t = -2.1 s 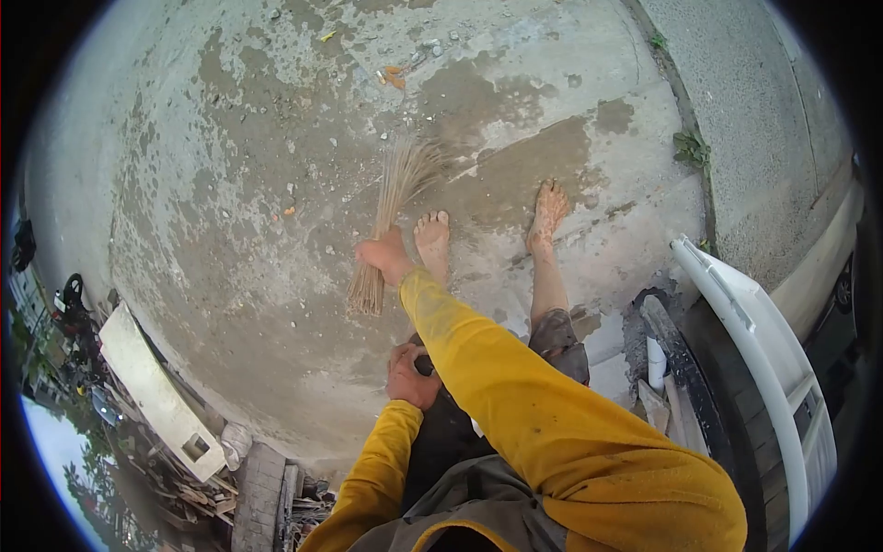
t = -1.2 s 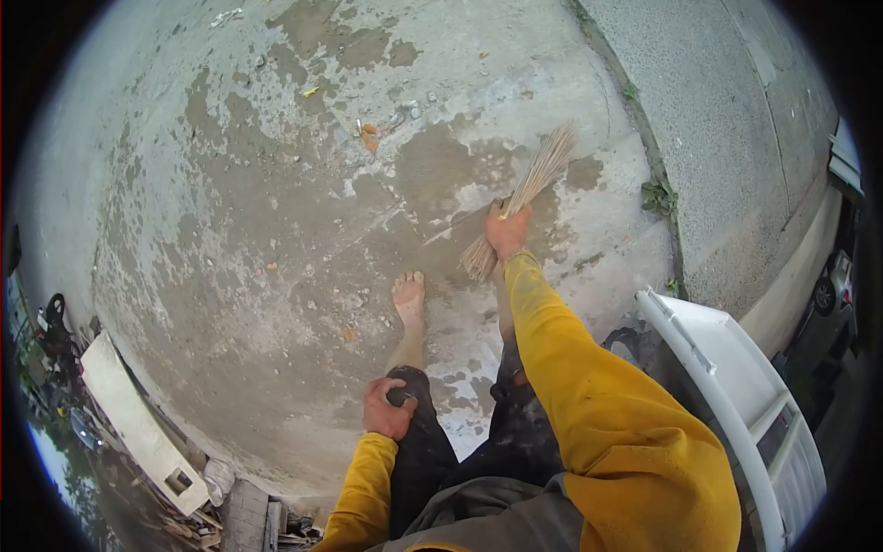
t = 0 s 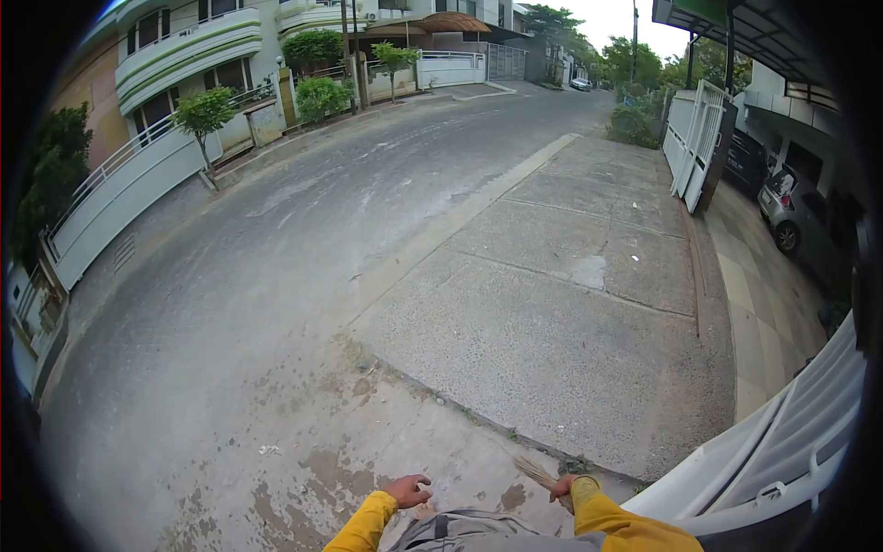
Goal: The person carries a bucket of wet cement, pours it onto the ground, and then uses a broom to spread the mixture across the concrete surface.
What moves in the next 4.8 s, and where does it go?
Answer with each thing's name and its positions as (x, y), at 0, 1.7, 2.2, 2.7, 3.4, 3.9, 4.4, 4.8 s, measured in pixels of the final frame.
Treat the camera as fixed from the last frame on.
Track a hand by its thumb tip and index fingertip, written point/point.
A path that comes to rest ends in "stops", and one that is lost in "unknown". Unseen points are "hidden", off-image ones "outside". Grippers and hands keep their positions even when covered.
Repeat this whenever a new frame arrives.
straw stick hand broom: (545, 480) hidden (448, 417) (457, 430) (442, 427) (412, 455) (375, 519) (430, 475)

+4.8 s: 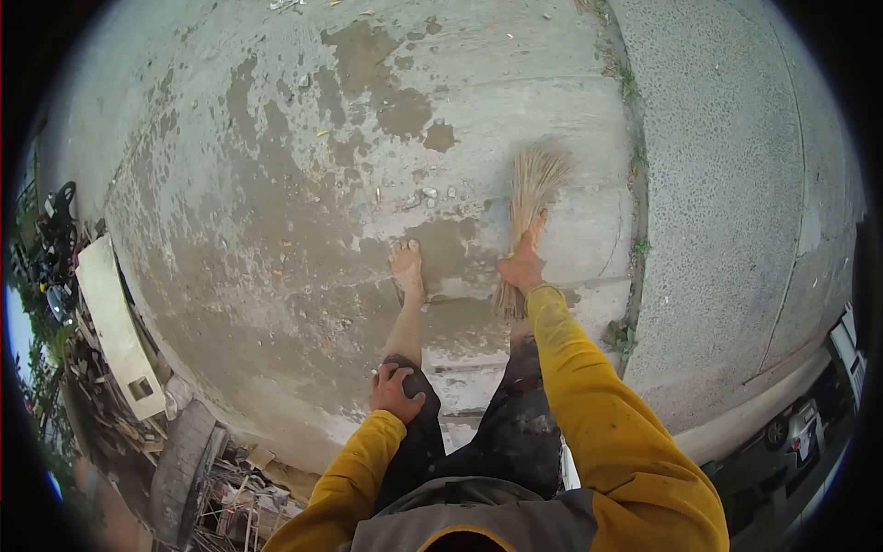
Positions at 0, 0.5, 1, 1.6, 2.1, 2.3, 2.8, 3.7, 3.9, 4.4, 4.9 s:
straw stick hand broom: (526, 224) (434, 269) (365, 295) (359, 240) (400, 137) (396, 153) (529, 52) (364, 84) (256, 122) outside outside
left hand: (421, 399)/(410, 374) (384, 396)/(375, 375) (375, 396)/(367, 376) (364, 380)/(359, 359) (374, 324)/(367, 304) (398, 312)/(387, 293) (406, 315)/(393, 292) (290, 210)/(284, 197) (273, 195)/(271, 183) (278, 101)/(275, 99) (317, 93)/(313, 88)
right hand: (500, 267)/(529, 234) (430, 310)/(452, 276) (372, 332)/(385, 291) (355, 288)/(374, 244) (378, 191)/(407, 145) (391, 189)/(410, 163) (522, 85)/(549, 64) (357, 127)/(380, 97) (273, 139)/(279, 113) (452, 3)/outside outside

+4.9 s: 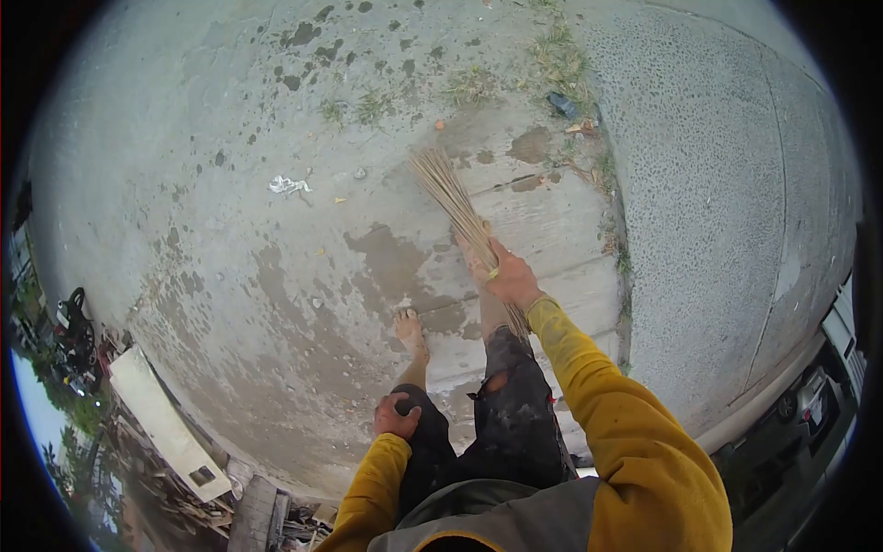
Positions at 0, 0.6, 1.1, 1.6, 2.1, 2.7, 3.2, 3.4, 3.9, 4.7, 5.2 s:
straw stick hand broom: (473, 235) (417, 231) (329, 259) (280, 327) (289, 398) (399, 395) (459, 436) (365, 427) (413, 430) (371, 459) (393, 461)
left hand: (418, 411)/(407, 397) (392, 417)/(378, 405) (333, 419)/(324, 409) (330, 424)/(324, 415) (380, 440)/(373, 432) (495, 451)/(493, 446) (495, 452)/(496, 444) (487, 452)/(490, 444) (534, 453)/(539, 443) (464, 415)/(468, 411) (495, 415)/(497, 412)
right hand: (496, 277)/(503, 233) (422, 284)/(429, 236) (338, 300)/(334, 259) (296, 346)/(283, 315) (309, 408)/(309, 395) (391, 400)/(384, 385) (443, 440)/(433, 427) (365, 430)/(356, 418) (404, 431)/(395, 420) (377, 458)/(372, 449) (396, 463)/(390, 454)

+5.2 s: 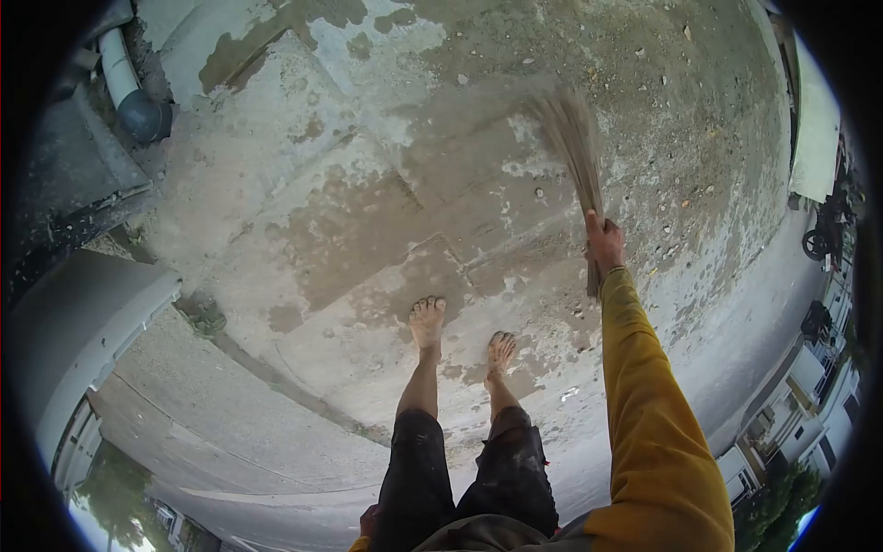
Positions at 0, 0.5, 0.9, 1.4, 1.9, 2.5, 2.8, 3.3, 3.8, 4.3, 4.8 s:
straw stick hand broom: (585, 182) (505, 157) (388, 138) (436, 54) outside outside outside outside hidden hidden hidden
left hand: (417, 376)/(414, 374) (387, 498)/(380, 488) (394, 495)/(390, 485) (365, 421)/(363, 414) (459, 85)/(456, 81) (394, 120)/(383, 128) (353, 25)/(344, 61) unknown
right hand: (582, 212)/(584, 230) (518, 188)/(528, 206) (451, 174)/(470, 188) (483, 92)/(495, 117) (558, 20)/(558, 51) outside outside/(648, 22) outside unknown

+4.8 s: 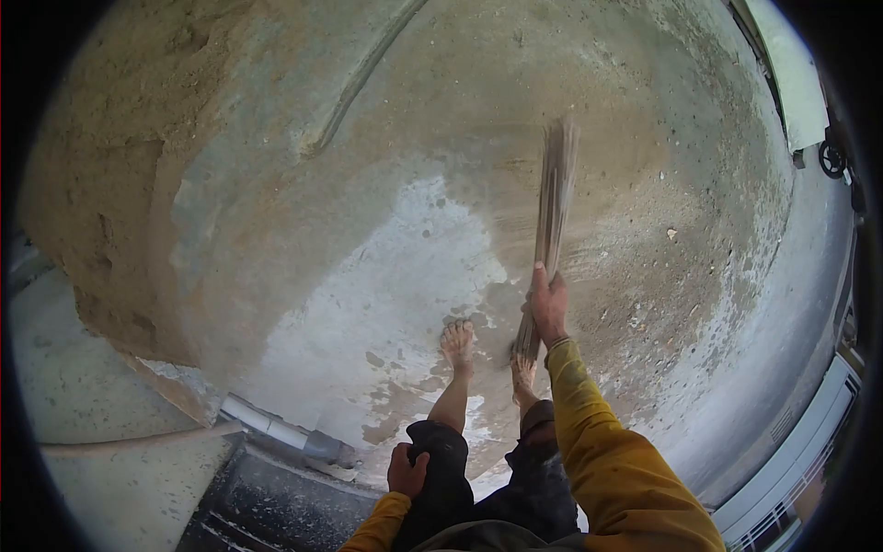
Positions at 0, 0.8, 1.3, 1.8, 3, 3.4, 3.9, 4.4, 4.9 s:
straw stick hand broom: (550, 235) (394, 180) (406, 136) (418, 79) (508, 17) outside outside (645, 30) (469, 210)
left hand: (426, 455)/(412, 447) (440, 442)/(417, 432) (398, 359)/(371, 338) (362, 287)/(349, 259) (396, 184)/(378, 167) outside outside outside outside
right hand: (533, 264)/(533, 280) (428, 207)/(439, 225) (435, 162)/(448, 182) (434, 103)/(445, 128) (509, 25)/(508, 49) outside/(501, 7) outside (621, 10)/(607, 30) (456, 156)/(431, 180)

